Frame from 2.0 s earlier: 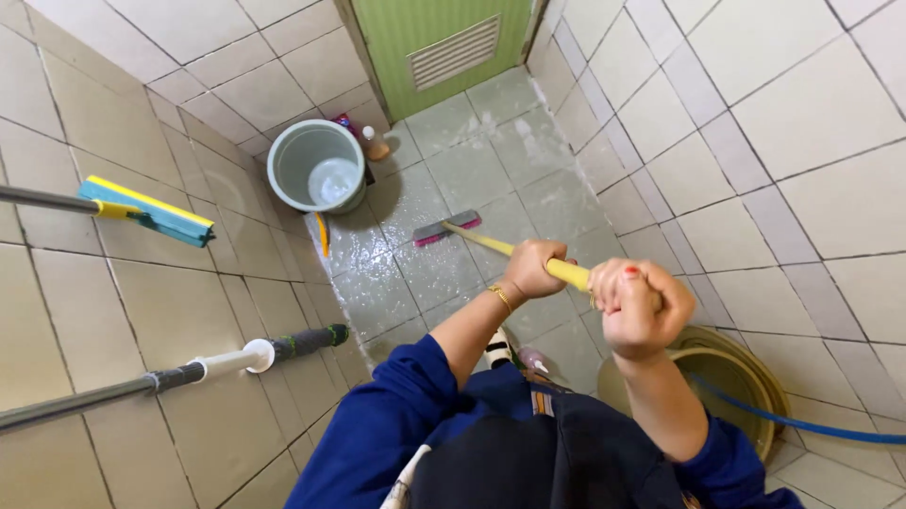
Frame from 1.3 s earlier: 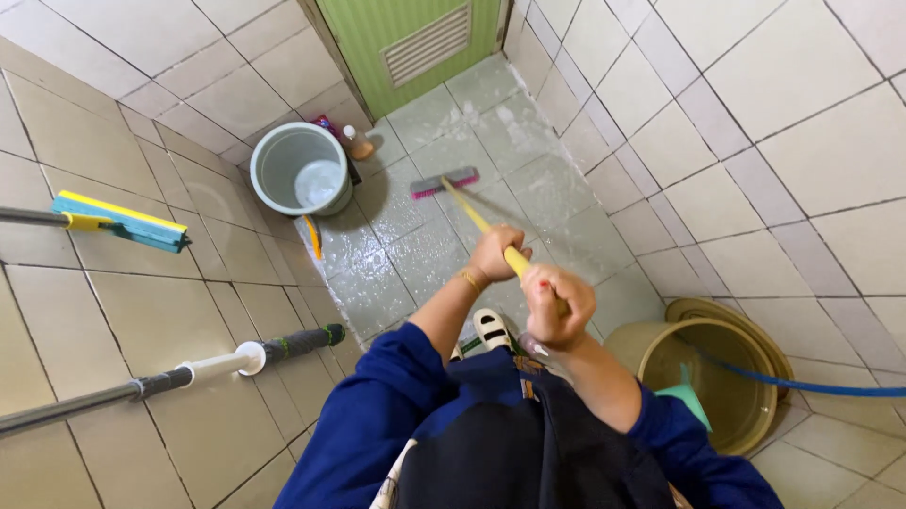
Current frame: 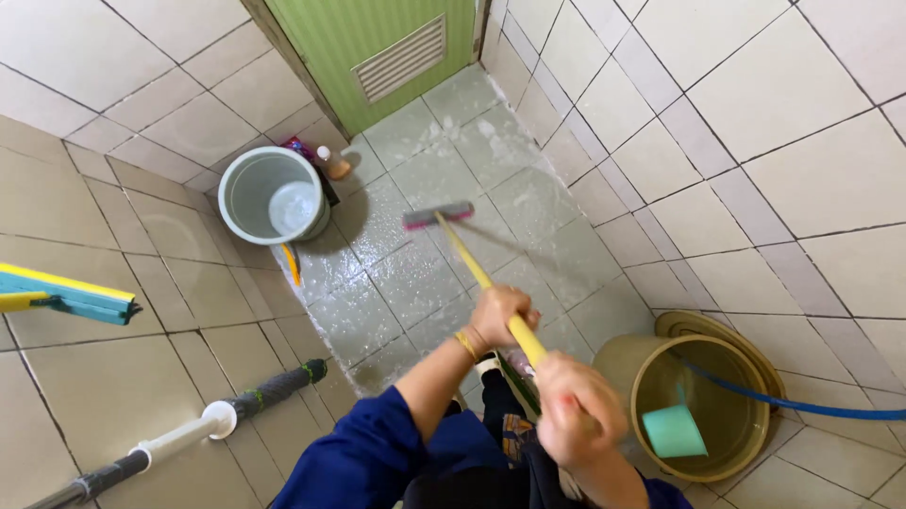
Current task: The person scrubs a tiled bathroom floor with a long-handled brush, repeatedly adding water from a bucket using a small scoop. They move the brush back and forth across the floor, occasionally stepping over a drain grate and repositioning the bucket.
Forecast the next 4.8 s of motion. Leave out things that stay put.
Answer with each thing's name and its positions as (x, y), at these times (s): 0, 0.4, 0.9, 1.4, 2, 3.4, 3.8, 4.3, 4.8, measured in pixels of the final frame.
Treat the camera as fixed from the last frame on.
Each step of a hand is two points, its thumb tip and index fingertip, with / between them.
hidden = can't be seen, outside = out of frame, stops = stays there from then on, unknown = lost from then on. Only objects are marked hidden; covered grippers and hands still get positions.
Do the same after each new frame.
yellow long-handled floor brush: (478, 274) (489, 245) (484, 172) (547, 178) (514, 247) (429, 364) (413, 360) (379, 369) (354, 358)
left hand: (531, 315)/(519, 320) (539, 282)/(525, 284) (512, 217)/(504, 215) (583, 221)/(576, 220) (586, 273)/(578, 281) (506, 359)/(499, 367) (487, 338)/(482, 345) (452, 344)/(447, 353) (419, 341)/(412, 350)
right hand: (554, 400)/(556, 406) (557, 335)/(560, 359) (524, 246)/(520, 266) (636, 245)/(634, 259) (668, 339)/(677, 350) (545, 505)/(553, 497) (517, 452)/(515, 458) (454, 472)/(469, 485) (407, 457)/(422, 467)

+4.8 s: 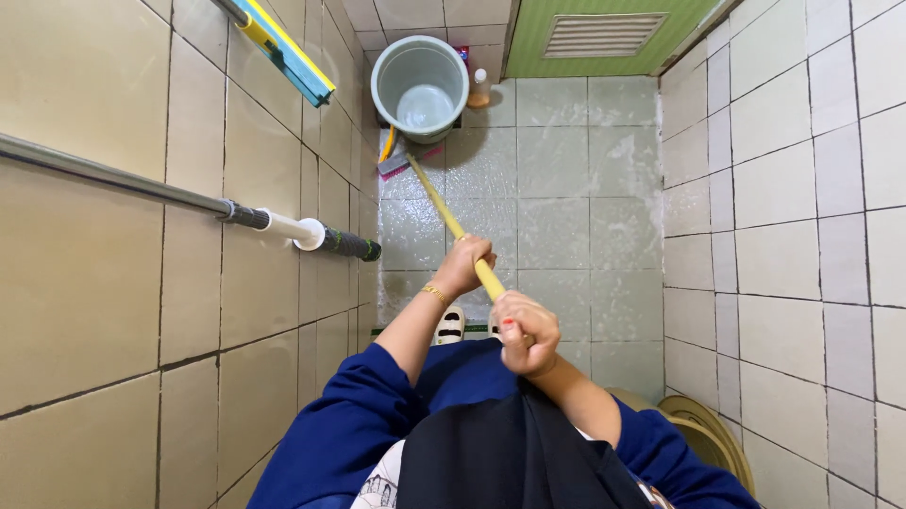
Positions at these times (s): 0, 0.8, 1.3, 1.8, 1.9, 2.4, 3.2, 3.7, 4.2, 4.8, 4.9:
yellow long-handled floor brush: (456, 229) (477, 237) (514, 270) (538, 288) (547, 299) (533, 292) (489, 271) (463, 248) (498, 262) (547, 316) (522, 318)
left hand: (490, 260)/(482, 263) (516, 269)/(512, 272) (574, 300)/(559, 307) (604, 322)/(579, 326) (610, 328)/(585, 338) (584, 320)/(562, 333) (536, 291)/(519, 306) (515, 280)/(498, 289) (545, 288)/(525, 293) (595, 327)/(575, 338) (564, 326)/(550, 339)
right hand: (507, 316)/(501, 336) (552, 331)/(547, 345) (638, 385)/(644, 401) (767, 413)/(764, 430) (771, 433)/(769, 445) (721, 450)/(721, 455) (636, 394)/(642, 402) (612, 360)/(605, 382) (664, 371)/(651, 388) (771, 427)/(772, 446) (715, 407)/(716, 425)

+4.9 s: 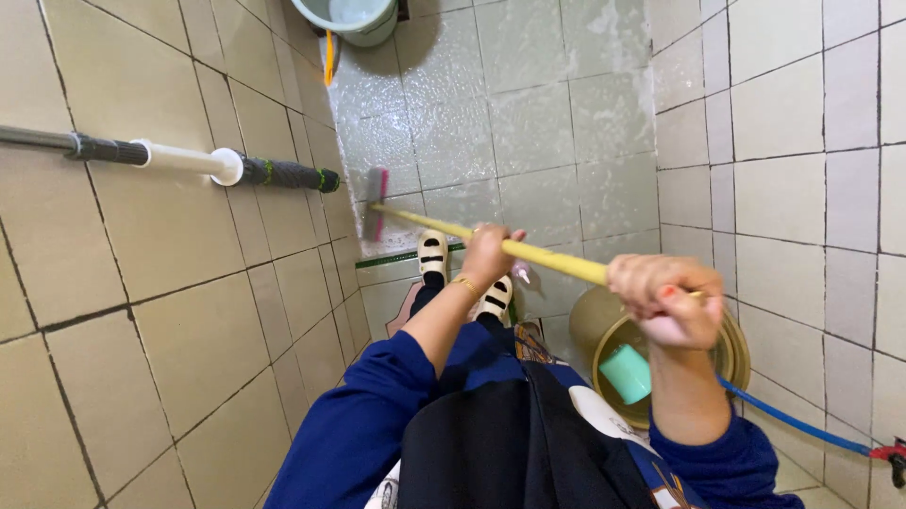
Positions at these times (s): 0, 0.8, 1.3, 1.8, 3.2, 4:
yellow long-handled floor brush: (463, 233) (461, 255) (487, 241) (545, 251) (437, 210) (538, 281)
left hand: (525, 237)/(513, 253) (523, 254)/(510, 266) (554, 240)/(545, 253) (619, 263)/(610, 267) (491, 228)/(482, 233) (590, 305)/(566, 314)
right hand: (657, 295)/(659, 314) (662, 321)/(661, 334) (727, 304)/(741, 331) (824, 364)/(823, 396) (574, 333)/(571, 352) (779, 482)/(767, 493)

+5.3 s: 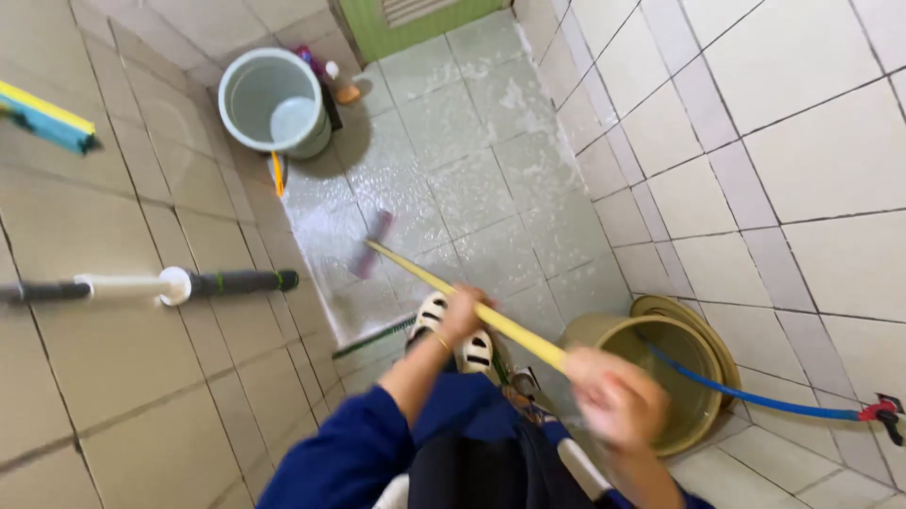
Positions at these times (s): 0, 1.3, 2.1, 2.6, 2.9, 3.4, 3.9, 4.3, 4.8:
yellow long-handled floor brush: (446, 288) (432, 198) (497, 214) (485, 189) (523, 198) (522, 241) (552, 244) (562, 240) (576, 242)
turquoise plastic water scoop: (625, 395) (625, 395) (625, 395) (625, 395) (625, 395) (625, 395) (624, 400) (609, 366) (620, 388)
left hand: (490, 311)/(487, 310) (474, 249)/(461, 251) (534, 276)/(525, 279) (500, 245)/(498, 243) (550, 257)/(527, 251) (542, 280)/(527, 277) (563, 272)/(548, 272) (572, 264)/(562, 265) (584, 263)/(576, 265)
right hand: (597, 385)/(581, 376) (540, 299)/(530, 312) (649, 345)/(624, 360) (577, 309)/(563, 320) (669, 331)/(642, 347) (594, 397)/(596, 398) (598, 402)/(609, 424) (601, 386)/(624, 415) (613, 423)/(606, 425)

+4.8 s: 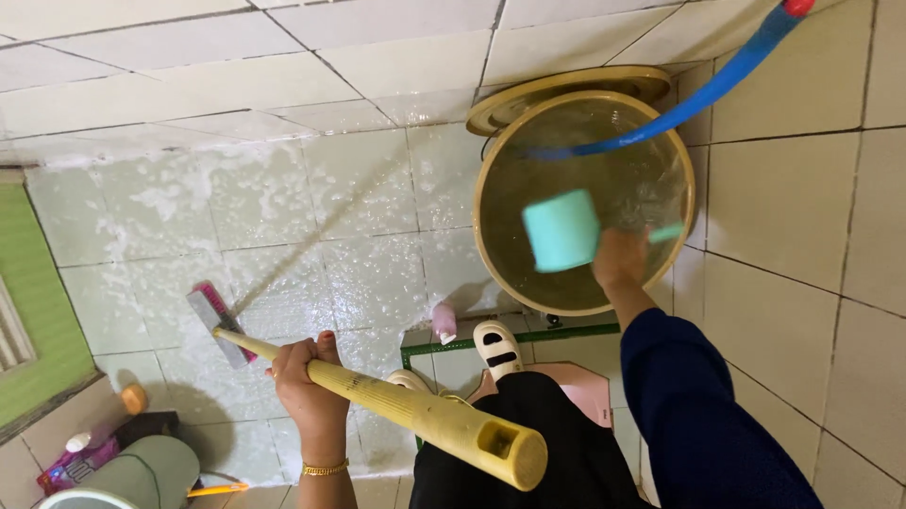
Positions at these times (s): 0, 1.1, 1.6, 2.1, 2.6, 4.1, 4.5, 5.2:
yellow long-handled floor brush: (280, 356) (248, 403) (225, 441) (250, 432) (259, 418) (234, 439) (238, 442) (263, 437)
turquoise plastic water scoop: (565, 230) (493, 266) (365, 308) (516, 215) (622, 241) (420, 317) (345, 229) (595, 175)
left hand: (327, 336)/(326, 351) (306, 373)/(306, 393) (281, 402)/(289, 410) (301, 398)/(310, 405) (320, 381)/(318, 401) (283, 394)/(281, 413) (290, 399)/(287, 417) (319, 395)/(312, 418)
right hand: (610, 248)/(608, 258) (512, 307)/(524, 280) (403, 369)/(402, 341) (512, 272)/(525, 246) (616, 301)/(620, 301) (441, 347)/(444, 346) (342, 228)/(350, 248) (576, 236)/(578, 233)

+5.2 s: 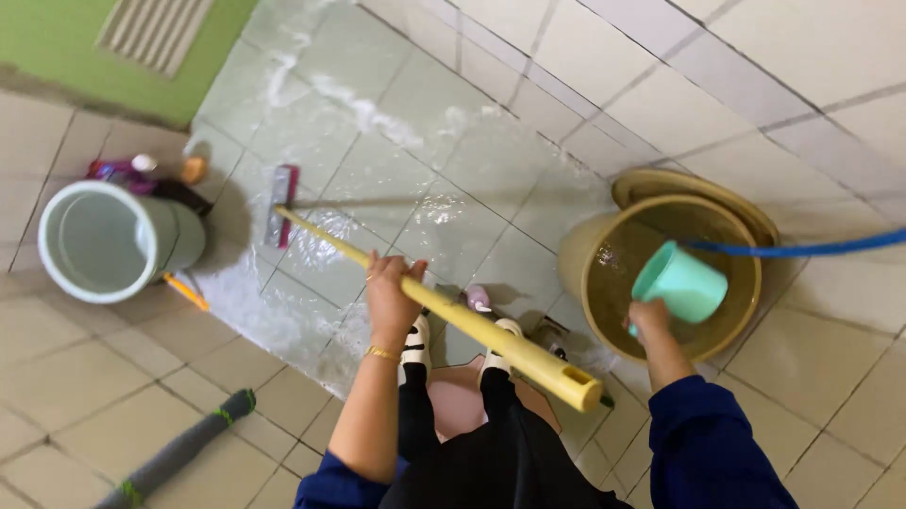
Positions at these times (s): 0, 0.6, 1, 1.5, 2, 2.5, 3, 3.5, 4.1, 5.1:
yellow long-handled floor brush: (365, 262) (378, 258) (366, 272) (364, 282) (359, 289) (369, 299) (368, 367) (287, 367) (249, 316) (187, 272)
turquoise plastic water scoop: (678, 284) (618, 307) (543, 107) (643, 151) (654, 224) (710, 191) (655, 260) stops
left hand: (428, 266)/(410, 277) (428, 268)/(412, 283) (429, 277)/(413, 291) (419, 276)/(405, 287) (419, 287)/(405, 296) (429, 301)/(414, 307) (467, 327)/(459, 332) (428, 319)/(418, 333) (397, 295)/(389, 305) (316, 259)/(315, 260)
right hand: (632, 315)/(632, 314) (623, 338)/(628, 335) (552, 155)/(557, 151) (687, 236)/(689, 215) (646, 243)/(651, 236) (675, 210)/(722, 215) outside outside outside (274, 391)/(288, 409)

